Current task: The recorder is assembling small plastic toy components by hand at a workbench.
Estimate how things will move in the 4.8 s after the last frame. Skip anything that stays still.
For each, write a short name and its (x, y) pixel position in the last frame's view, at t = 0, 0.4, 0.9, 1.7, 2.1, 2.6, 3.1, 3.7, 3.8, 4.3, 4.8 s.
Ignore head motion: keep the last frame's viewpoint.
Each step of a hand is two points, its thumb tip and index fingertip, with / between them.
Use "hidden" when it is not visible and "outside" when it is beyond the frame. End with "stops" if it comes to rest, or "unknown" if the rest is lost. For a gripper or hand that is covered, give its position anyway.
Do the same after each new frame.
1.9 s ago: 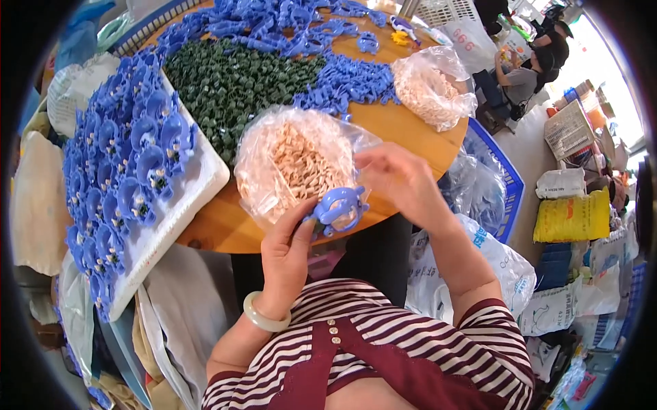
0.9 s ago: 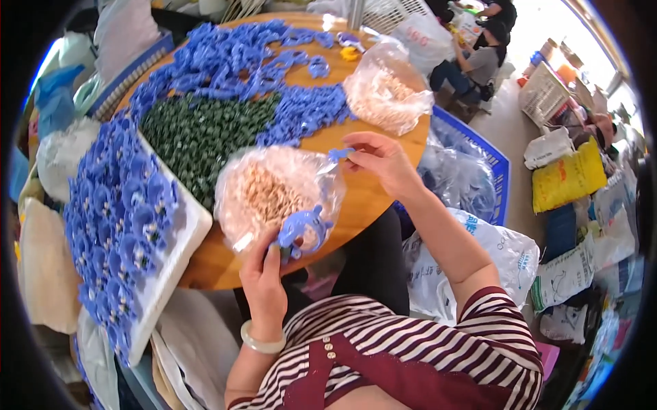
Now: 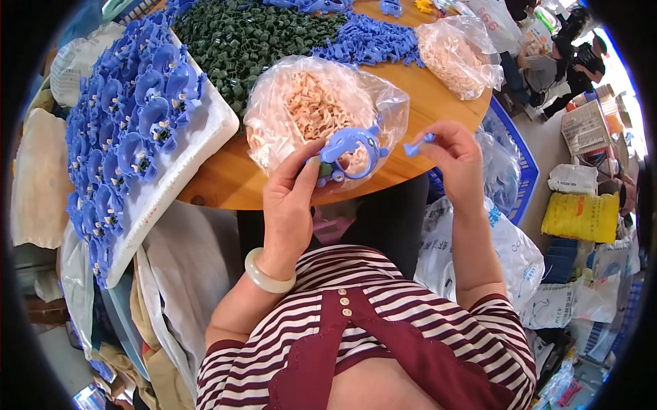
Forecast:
blue bear-shaped toy shell: (349, 155) (350, 154) (353, 156) (355, 156) (357, 159) (357, 155) (353, 153) (105, 224) (88, 240) (100, 243) (105, 252)
small blue toy arm: (418, 145) (365, 193) (361, 189) (363, 180) (363, 182) (364, 178) hidden hidden hidden hidden hidden
left hand: (311, 161)/(321, 142) (319, 166)/(322, 143) (322, 170)/(326, 146) (328, 172)/(326, 146) (329, 175)/(330, 148) (331, 172)/(329, 144) (323, 168)/(319, 140) (96, 260)/(90, 242) (87, 267)/(73, 256) (122, 264)/(106, 241) (145, 253)/(127, 232)
right hand: (420, 149)/(424, 132) (371, 197)/(379, 181) (368, 193)/(375, 178) (359, 191)/(378, 159) (352, 194)/(378, 138) (351, 190)/(379, 131) (360, 181)/(383, 127) (368, 172)/(358, 160) (366, 172)/(356, 163) (377, 167)/(369, 159) (394, 64)/(385, 61)

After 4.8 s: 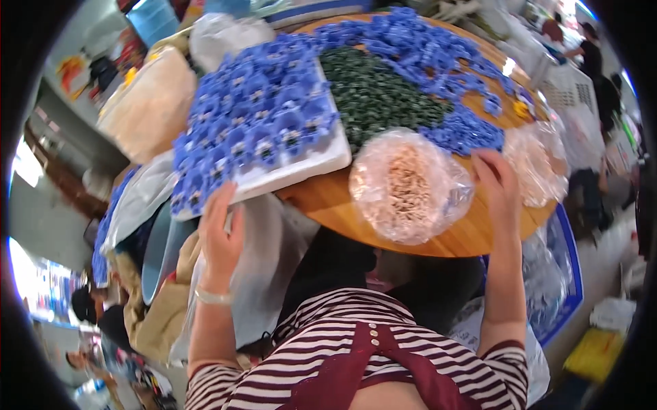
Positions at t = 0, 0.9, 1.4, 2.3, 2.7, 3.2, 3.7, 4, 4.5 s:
blue bear-shaped toy shell: hidden (431, 88) (369, 161) (343, 192) (346, 193) (346, 186) (363, 188) (370, 194) (379, 201)
small dark green plastic insert: hidden hidden hidden hidden hidden (430, 117) (381, 199) (373, 219) (379, 226)
left hand: (238, 209)/(235, 186) (336, 194)/(346, 183) (374, 190)/(364, 141) (338, 199)/(339, 172) (339, 201)/(344, 175) (337, 192)/(343, 165) (350, 196)/(356, 163) (356, 209)/(363, 169) (367, 217)/(374, 178)
right hand: (479, 161)/(474, 157) (439, 101)/(444, 101) (370, 179)/(371, 177) (422, 124)/(424, 119) (421, 128)/(421, 113) (433, 115)/(432, 114) (394, 202)/(386, 192) (388, 221)/(383, 212) (392, 226)/(392, 218)

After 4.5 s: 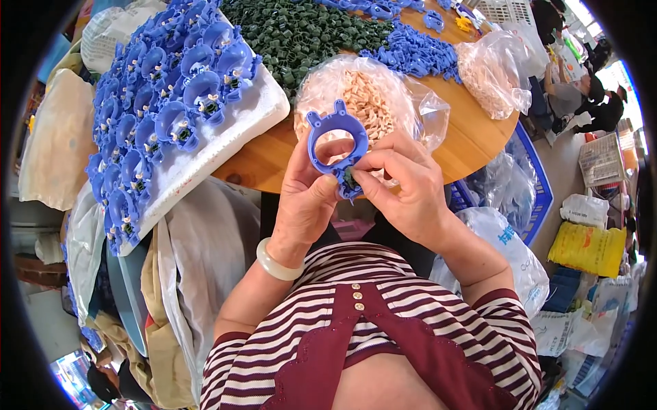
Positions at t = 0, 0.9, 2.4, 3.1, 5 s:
blue bear-shaped toy shell: (339, 150) (342, 149) (343, 163) (353, 167) (342, 183)
small dark green plastic insert: (348, 180) (350, 180) (347, 191) (358, 196) hidden
small beige plastic peg: hidden hidden (384, 132) (365, 180) hidden
left hand: (332, 175)/(321, 122) (327, 168)/(331, 126) (323, 178)/(334, 141) (332, 183)/(345, 141) (360, 224)/(324, 140)
right hand: (363, 175)/(361, 166) (365, 171)/(365, 156) (391, 134)/(384, 121) (379, 178)/(374, 168) (366, 209)/(375, 203)

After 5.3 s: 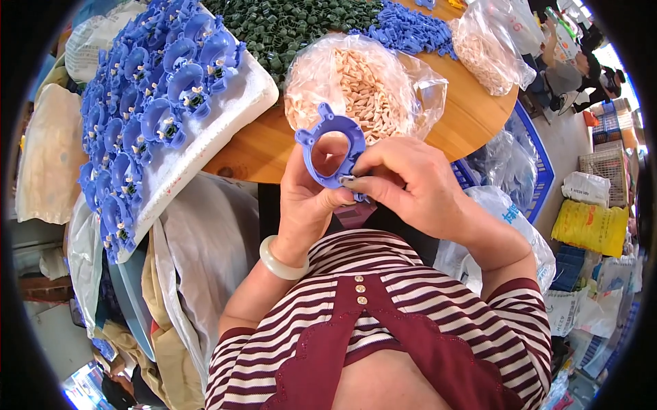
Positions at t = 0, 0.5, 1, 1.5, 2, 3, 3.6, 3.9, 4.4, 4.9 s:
blue bear-shaped toy shell: (334, 154) (338, 153) (352, 156) (338, 157) (356, 156) (371, 153) (373, 159) (369, 160) (375, 183) (371, 193)
small dark green plastic insert: hidden hidden (366, 184) (351, 183) (367, 183) (387, 177) (388, 184) (385, 184) (373, 200) (371, 204)
small beige plastic peg: (346, 179) (345, 179) (352, 181) hidden hidden (374, 177) (376, 182) (373, 184) stops
small beige plastic peg: hidden hidden hidden hidden hidden (409, 166) (394, 167) (392, 170) hidden hidden
left hand: (351, 197)/(330, 130) (345, 191)/(334, 129) (348, 187)/(351, 142) (337, 185)/(335, 138) (348, 183)/(351, 135) (373, 182)/(364, 128) (376, 192)/(367, 134) (375, 192)/(366, 137) (352, 174)/(387, 161) (353, 171)/(390, 180)
right hand: (364, 181)/(368, 173) (362, 186)/(359, 174) (503, 39)/(501, 35) (468, 46)/(466, 42) (499, 58)/(494, 53) (427, 168)/(422, 160) (413, 170)/(408, 164) (409, 173)/(406, 165) (406, 195)/(397, 192) (406, 207)/(391, 202)

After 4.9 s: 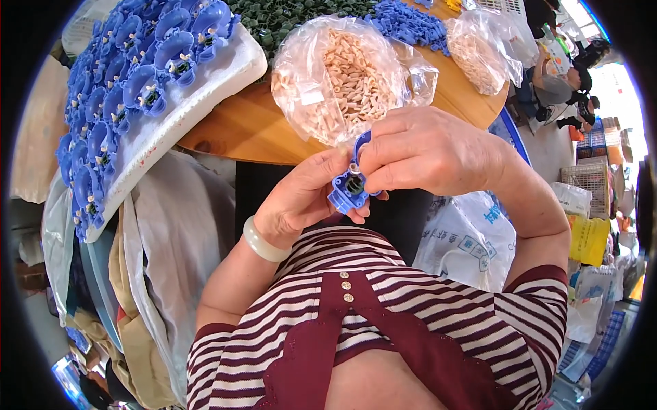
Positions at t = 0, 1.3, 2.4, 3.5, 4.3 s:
blue bear-shaped toy shell: (355, 172) (369, 145) (404, 164) (399, 164) (386, 150)
small dark green plastic insert: (354, 186) (361, 172) hidden (380, 165) (360, 155)
left hand: (338, 148)/(376, 162) (345, 149)/(372, 128) (384, 177)/(391, 150) (373, 154)/(380, 131) (351, 146)/(364, 133)
right hand: (392, 188)/(378, 182) (402, 132)/(401, 105) (417, 122)/(411, 138) (412, 137)/(399, 144) (430, 47)/(431, 43)

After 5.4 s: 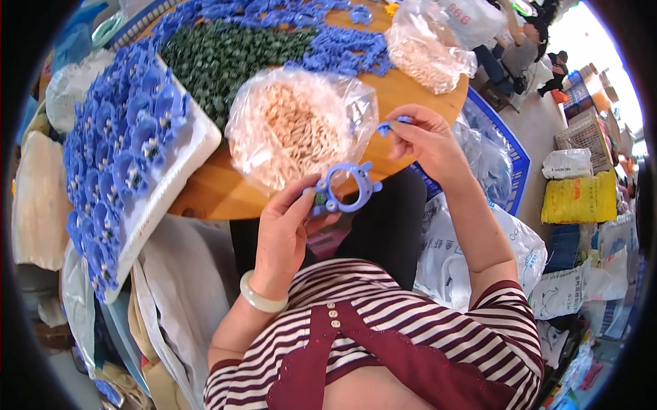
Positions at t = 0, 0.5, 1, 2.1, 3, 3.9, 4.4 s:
blue bear-shaped toy shell: (345, 189) (348, 197) (338, 197) (338, 190) (327, 186) (325, 177) (322, 175)
small blue toy arm: (391, 125) (363, 185) (343, 206) (349, 188) (323, 175) (316, 176) (315, 176)
small blue toy arm: hidden hidden hidden hidden (383, 88) (340, 205) (338, 204)
left hand: (309, 193)/(319, 178) (318, 201)/(324, 182) (322, 210)/(323, 185) (320, 213)/(323, 184) (296, 195)/(298, 174) stops
right hand: (399, 126)/(387, 121) (375, 191)/(365, 177) (361, 207)/(354, 197) (347, 206)/(338, 169) (388, 90)/(388, 86) (348, 207)/(353, 195) (346, 207)/(352, 193)

